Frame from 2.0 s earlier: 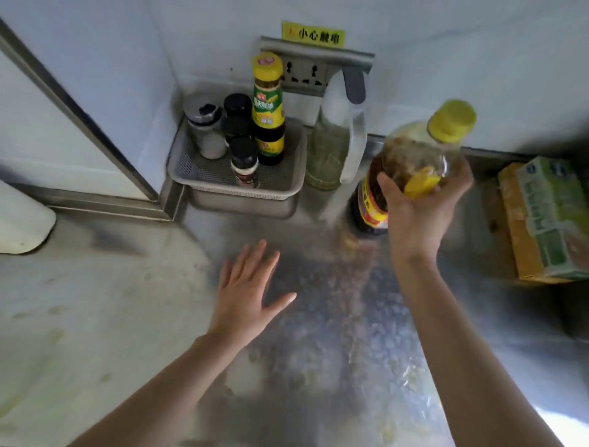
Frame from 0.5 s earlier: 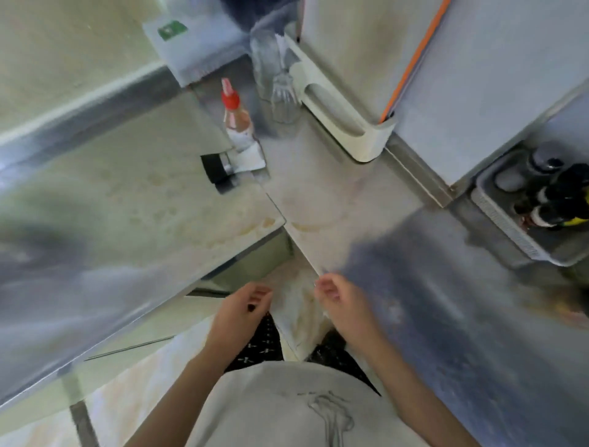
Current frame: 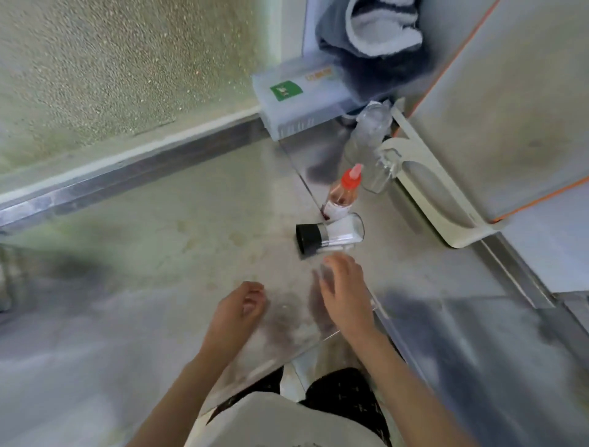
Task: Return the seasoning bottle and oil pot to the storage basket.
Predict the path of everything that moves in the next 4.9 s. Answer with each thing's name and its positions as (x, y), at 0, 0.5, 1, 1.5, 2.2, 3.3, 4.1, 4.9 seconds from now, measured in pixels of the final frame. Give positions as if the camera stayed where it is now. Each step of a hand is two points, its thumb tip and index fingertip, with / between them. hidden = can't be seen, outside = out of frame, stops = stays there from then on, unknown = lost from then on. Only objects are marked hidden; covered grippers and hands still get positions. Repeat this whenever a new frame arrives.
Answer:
squeeze bottle with red nozzle cap: (341, 196) (341, 196) (344, 197) (454, 295) outside (561, 261) (538, 256) (538, 256)
salt grinder with black top: (329, 234) (334, 240) (407, 258) (547, 373) outside outside outside outside
left hand: (264, 300)/(266, 293) (277, 249)/(279, 242) (359, 210)/(349, 190) (496, 329)/(483, 296) outside outside outside/(543, 420) outside
right hand: (322, 279)/(323, 261) (332, 262)/(337, 232) (391, 263)/(413, 253) (521, 368)/(550, 367) outside outside outside outside

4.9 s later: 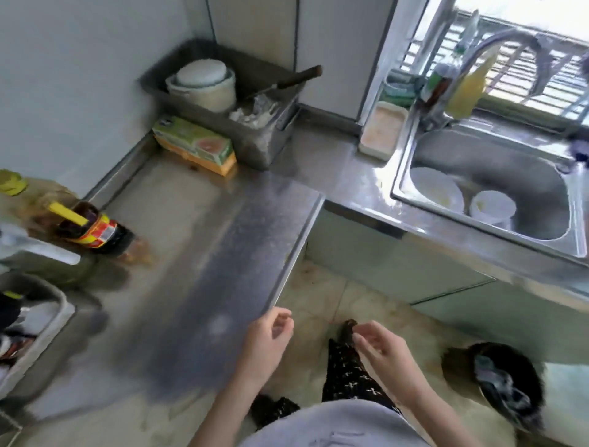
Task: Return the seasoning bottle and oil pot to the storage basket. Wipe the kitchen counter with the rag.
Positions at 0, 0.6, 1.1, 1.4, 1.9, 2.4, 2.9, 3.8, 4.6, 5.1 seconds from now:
dark gray rag: (580, 150) (580, 150) (580, 150) (580, 150) (580, 150) outside outside outside outside outside
left hand: (292, 323)/(296, 321) (337, 274)/(346, 268) (436, 144)/(440, 143) (458, 147)/(460, 149) (529, 167)/(541, 164) (544, 170)/(557, 166) outside outside outside/(579, 216) outside/(588, 212)
right hand: (353, 338)/(350, 338) (406, 229)/(400, 228) (467, 188)/(466, 186) (499, 177)/(494, 176) (581, 162)/(579, 162) outside outside outside outside outside

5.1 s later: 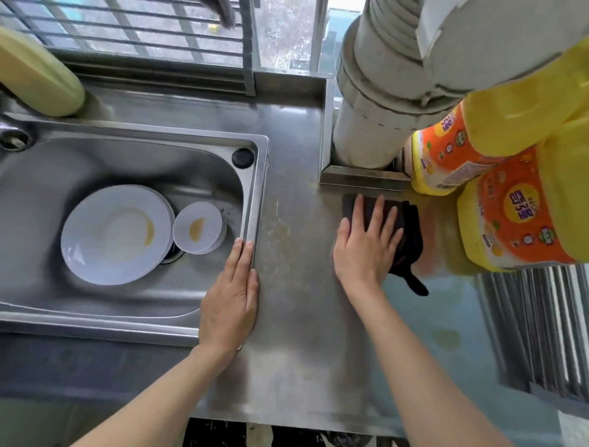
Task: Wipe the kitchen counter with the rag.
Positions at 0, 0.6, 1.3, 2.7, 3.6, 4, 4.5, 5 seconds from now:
dark gray rag: (385, 236) (302, 183) (343, 247) (436, 342) (429, 353) (457, 395) (436, 385) (415, 230)
left hand: (255, 272)/(253, 240) (245, 271)/(242, 250) (241, 274)/(240, 248) (324, 331)/(316, 285) (327, 330)/(317, 284) (331, 351)/(321, 297) (314, 397)/(304, 345) (313, 393)/(305, 345)
right hand: (346, 221)/(360, 197) (269, 187)/(275, 161) (305, 248)/(309, 218) (393, 336)/(402, 304) (391, 368)/(390, 331) (410, 379)/(425, 346) (387, 376)/(396, 341) (378, 230)/(383, 203)

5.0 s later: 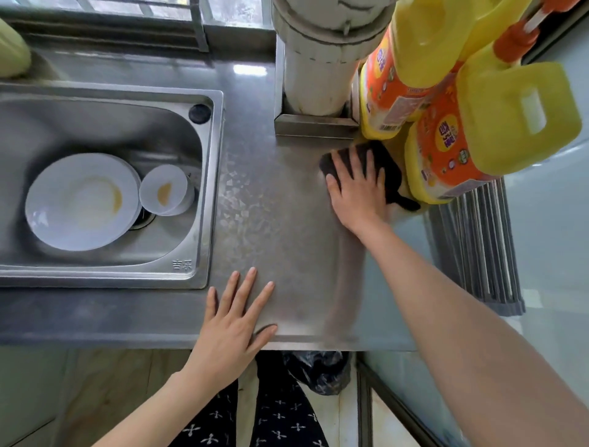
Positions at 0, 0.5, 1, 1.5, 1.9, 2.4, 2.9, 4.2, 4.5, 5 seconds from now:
dark gray rag: (364, 173) (350, 232) (319, 296) (265, 300) (213, 236) (208, 279) (67, 323) (23, 324) outside outside
left hand: (274, 320)/(268, 282) (273, 320)/(266, 284) (214, 334)/(211, 292) (133, 359)/(128, 310) (89, 324)/(98, 279) (55, 359)/(59, 307) (13, 370)/(11, 327) (51, 372)/(37, 304) outside (8, 281)/outside
right hand: (331, 176)/(336, 151) (319, 249)/(317, 221) (284, 318)/(287, 282) (241, 291)/(255, 266) (174, 237)/(189, 213) (170, 284)/(191, 253) (18, 346)/(33, 306) (124, 300)/(139, 265) stops

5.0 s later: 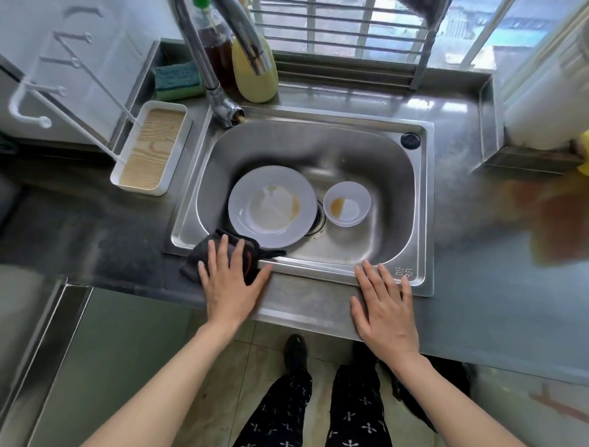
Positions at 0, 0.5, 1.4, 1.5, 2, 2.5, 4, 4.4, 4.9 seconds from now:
dark gray rag: (224, 258) (385, 280) (423, 213) (406, 220) (293, 288) (196, 258) (90, 211) (91, 251) (92, 252)
left hand: (270, 265)/(242, 239) (429, 305)/(404, 274) (421, 221)/(418, 191) (404, 232)/(397, 203) (282, 310)/(261, 287) (143, 335)/(135, 307) (57, 323)/(53, 296) (57, 322)/(55, 297) (61, 325)/(58, 299)
right hand: (354, 298)/(360, 268) (454, 269)/(462, 249) (457, 220)/(438, 224) (425, 209)/(404, 226) (318, 260)/(312, 238) (165, 280)/(182, 244) (66, 229)/(74, 199) (70, 288)/(72, 251) (86, 256)/(88, 258)

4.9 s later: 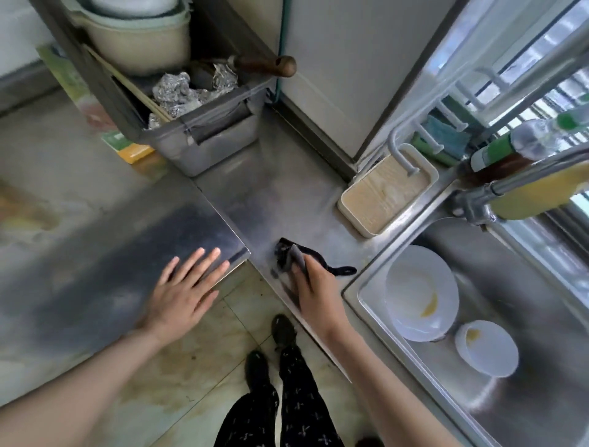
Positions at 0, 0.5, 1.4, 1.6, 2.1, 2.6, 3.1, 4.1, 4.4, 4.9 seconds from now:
dark gray rag: (299, 261) (418, 241) (416, 217) (401, 234) (327, 301) (296, 180) (241, 192) (221, 196) (169, 272) (164, 269)
left hand: (216, 291)/(222, 261) (312, 287)/(286, 239) (315, 302)/(289, 238) (312, 301)/(290, 238) (270, 298)/(251, 261) (229, 270)/(215, 248) (202, 271)/(174, 252) (131, 324)/(101, 304) (126, 341)/(82, 331) (63, 372)/outside
right hand: (295, 264)/(288, 260) (414, 242)/(405, 237) (392, 225)/(415, 206) (375, 245)/(395, 221) (294, 326)/(291, 294) (261, 193)/(273, 166) (210, 215)/(204, 203) (189, 224)/(193, 192) (160, 321)/(145, 300) (131, 309)/(131, 275)

